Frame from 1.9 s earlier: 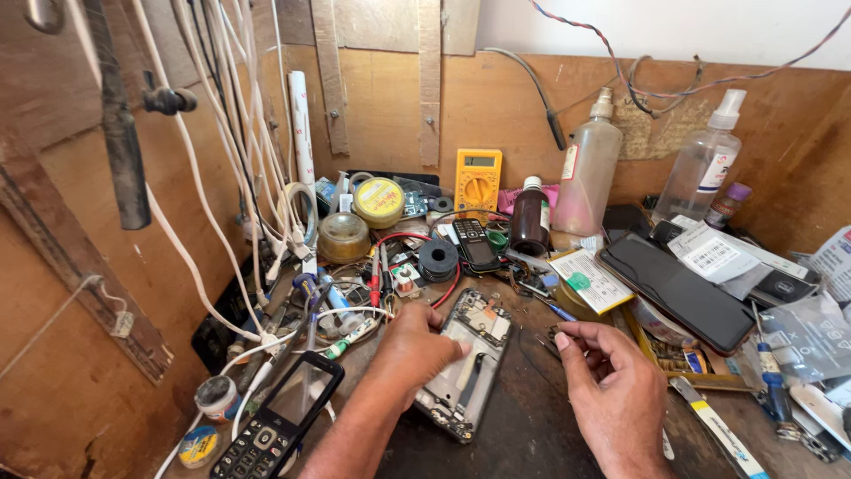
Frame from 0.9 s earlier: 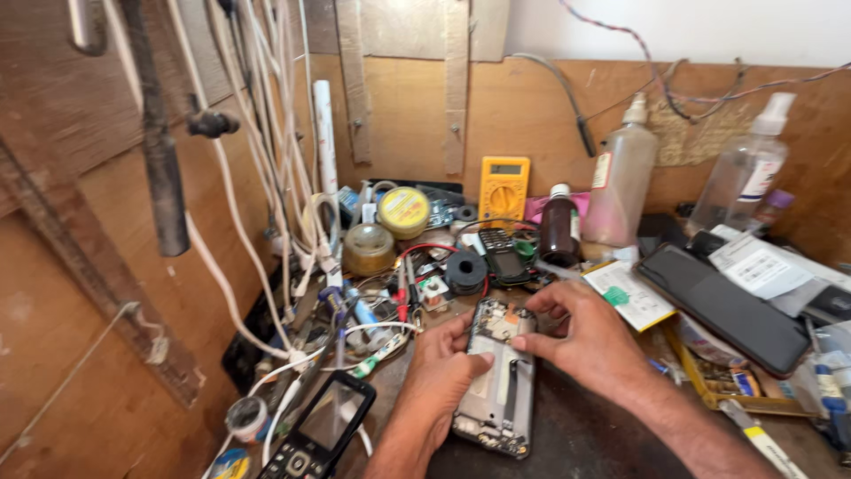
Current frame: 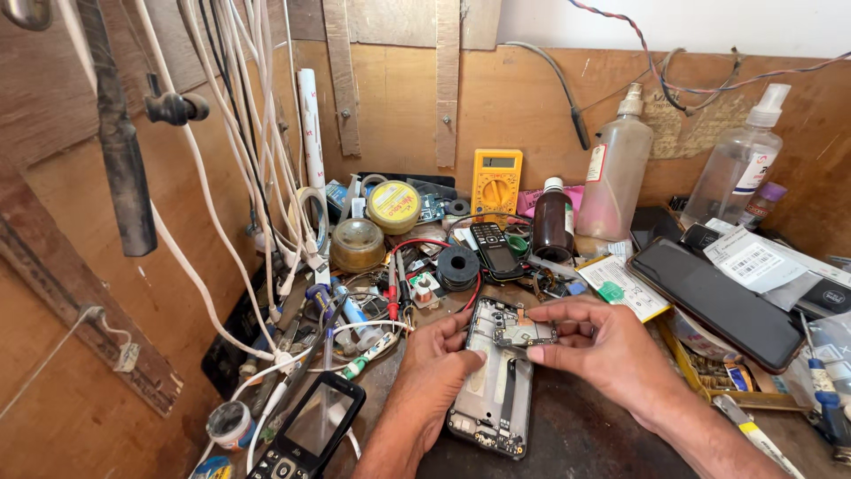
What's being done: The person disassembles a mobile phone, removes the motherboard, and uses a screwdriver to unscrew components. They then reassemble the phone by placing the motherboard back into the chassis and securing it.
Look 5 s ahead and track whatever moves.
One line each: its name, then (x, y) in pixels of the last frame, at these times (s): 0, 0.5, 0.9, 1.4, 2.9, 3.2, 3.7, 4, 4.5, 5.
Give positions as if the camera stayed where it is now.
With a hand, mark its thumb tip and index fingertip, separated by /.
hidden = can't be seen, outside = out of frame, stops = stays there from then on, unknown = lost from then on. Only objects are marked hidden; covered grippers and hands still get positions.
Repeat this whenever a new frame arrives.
opened smartphone chassis: (495, 378) (496, 378) (496, 378) (496, 379) (497, 378) (498, 378) (499, 377) (500, 378) (507, 379) (515, 383)
small phone motherboard: (523, 330) (540, 291) (525, 306) (506, 323) (501, 323) stops
left hand: (484, 358)/(485, 311) (482, 360)/(482, 312) (484, 359)/(484, 311) (484, 362)/(493, 312) (489, 358)/(488, 313) (488, 360)/(490, 316) (487, 359)/(486, 315) (489, 358)/(491, 315) (487, 321)/(483, 331) (490, 327)/(483, 334)
right hand: (536, 357)/(531, 323) (555, 311)/(560, 292) (548, 318)/(551, 303) (525, 345)/(523, 325) (536, 365)/(511, 327) (541, 369)/(509, 329) (541, 372)/(507, 332) (540, 369)/(507, 330) (543, 366)/(510, 331) (546, 366)/(519, 335)

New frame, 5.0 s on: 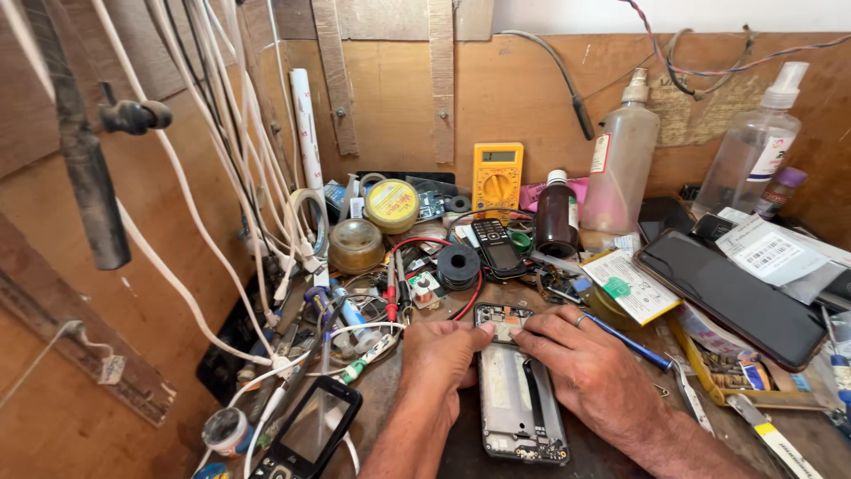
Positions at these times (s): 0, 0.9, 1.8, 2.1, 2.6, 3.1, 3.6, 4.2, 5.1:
left hand: (493, 326)/(485, 333) (495, 332)/(489, 337) (492, 333)/(487, 334) (493, 332)/(492, 334) (497, 335)/(484, 317) (499, 337)/(482, 316) (501, 339)/(496, 317) stops
right hand: (549, 366)/(520, 335) (529, 352)/(522, 335) (519, 334)/(526, 327) (533, 320)/(532, 320) (524, 325)/(532, 325) (520, 310)/(519, 313) (518, 318)/(519, 317) (531, 304)/(529, 301) (524, 313)/(526, 313)

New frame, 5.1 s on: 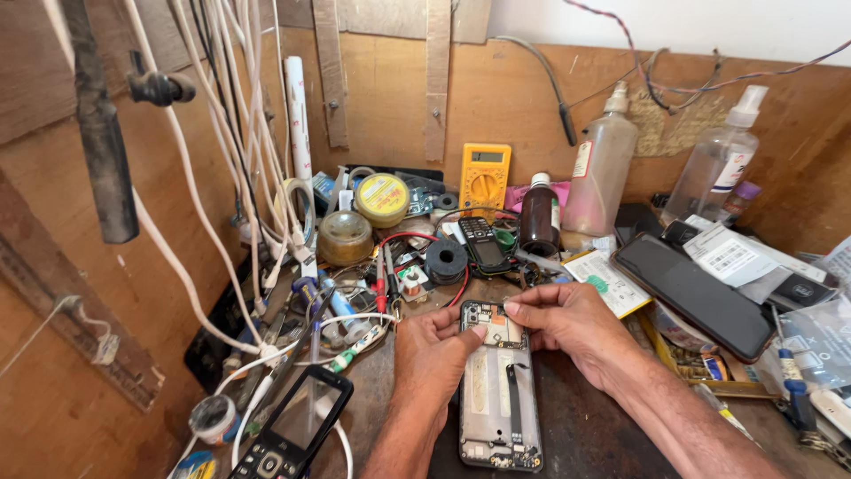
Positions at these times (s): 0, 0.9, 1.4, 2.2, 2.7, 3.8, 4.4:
opened smartphone chassis: (499, 385) (500, 386) (495, 382) (489, 374) (491, 378) (492, 364) (496, 361)
small phone motherboard: (493, 326) (493, 327) (492, 325) (475, 321) (452, 326) (464, 321) (467, 317)
left hand: (484, 329)/(479, 310) (481, 331)/(480, 313) (477, 330)/(479, 315) (463, 323)/(434, 286) (459, 329)/(423, 304) (471, 335)/(453, 301) (474, 328)/(454, 296)
right hand: (509, 308)/(509, 308) (509, 322)/(510, 320) (553, 305)/(556, 303) (571, 356)/(586, 355) (564, 349)/(583, 352) (521, 373)/(508, 336) (522, 366)/(507, 323)

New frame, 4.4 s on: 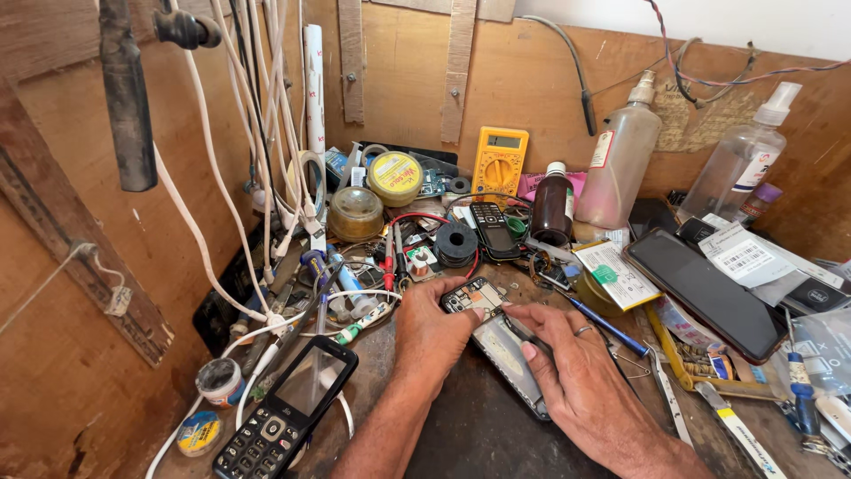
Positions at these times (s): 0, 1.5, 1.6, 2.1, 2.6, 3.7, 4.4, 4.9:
opened smartphone chassis: (500, 346) (503, 347) (504, 346) (502, 346) (503, 346) (516, 353) stops
left hand: (480, 311)/(462, 279) (485, 311)/(474, 277) (483, 312)/(472, 278) (484, 312)/(472, 277) (488, 310)/(473, 276) (487, 316)/(479, 278) stops
right hand: (528, 352)/(515, 308) (530, 353)/(510, 311) (534, 349)/(512, 308) (531, 348)/(514, 308) (528, 347)/(511, 313) (505, 311)/(513, 314) stops

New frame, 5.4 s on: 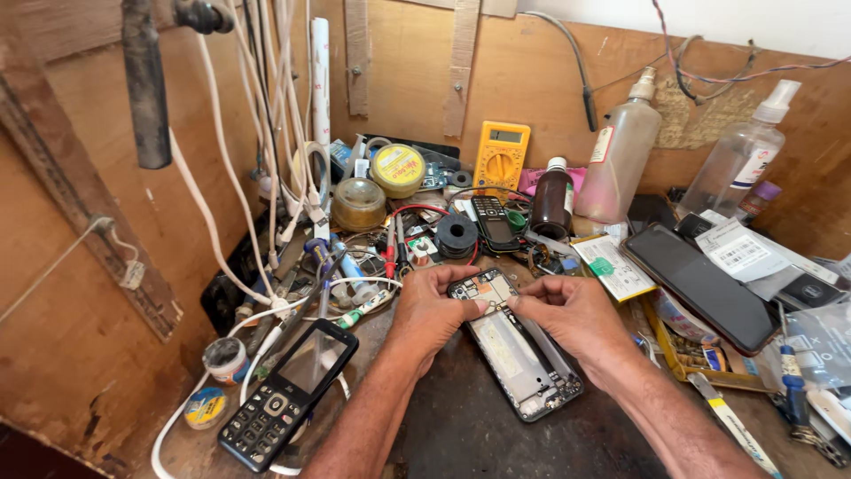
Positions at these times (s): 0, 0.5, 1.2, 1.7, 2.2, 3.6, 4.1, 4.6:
left hand: (484, 307)/(480, 272) (497, 308)/(482, 274) (504, 305)/(481, 277) (502, 299)/(487, 273) (505, 293)/(494, 267) (498, 285)/(495, 265) (482, 284)/(493, 262) (468, 287)/(464, 253)
right hand: (512, 304)/(513, 304) (513, 304)/(513, 305) (512, 307)/(514, 307) (515, 302)/(518, 303) (515, 297)/(519, 300) (524, 290)/(519, 300) (594, 300)/(584, 299) (608, 326)/(608, 324)

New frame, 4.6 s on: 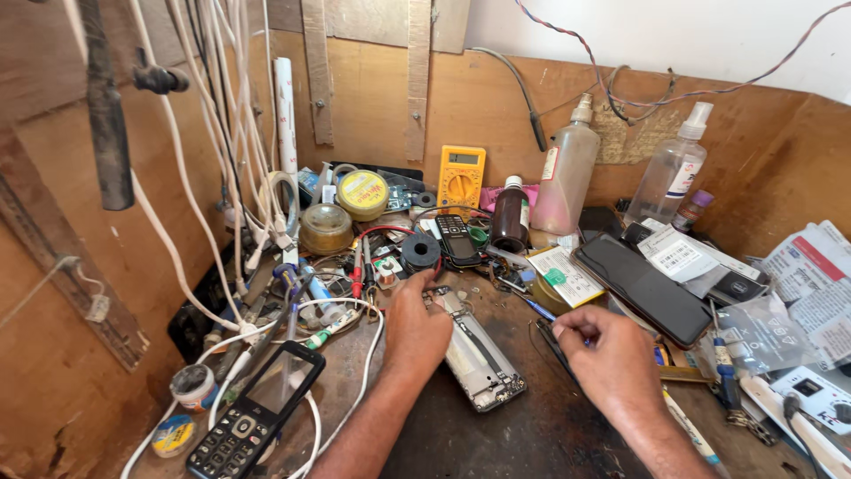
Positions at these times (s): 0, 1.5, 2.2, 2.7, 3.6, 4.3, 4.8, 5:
opened smartphone chassis: (473, 349) (481, 381) (481, 381) (481, 367) stops
small phone motherboard: (448, 303) hidden hidden (445, 329) stops
left hand: (434, 302)/(429, 270) (466, 304)/(458, 293) (464, 262)/(467, 260) (464, 395)/(452, 300) (464, 284)/(462, 297) (465, 297)/(463, 301) (457, 281)/(445, 276) (463, 279)/(448, 273)
right hand: (563, 331)/(564, 328) (533, 329)/(547, 334) (532, 334)/(546, 338) (523, 321)/(533, 324) (497, 317)/(504, 324) (493, 320)/(498, 312) (503, 295)/(499, 291) (493, 286)/(487, 287)

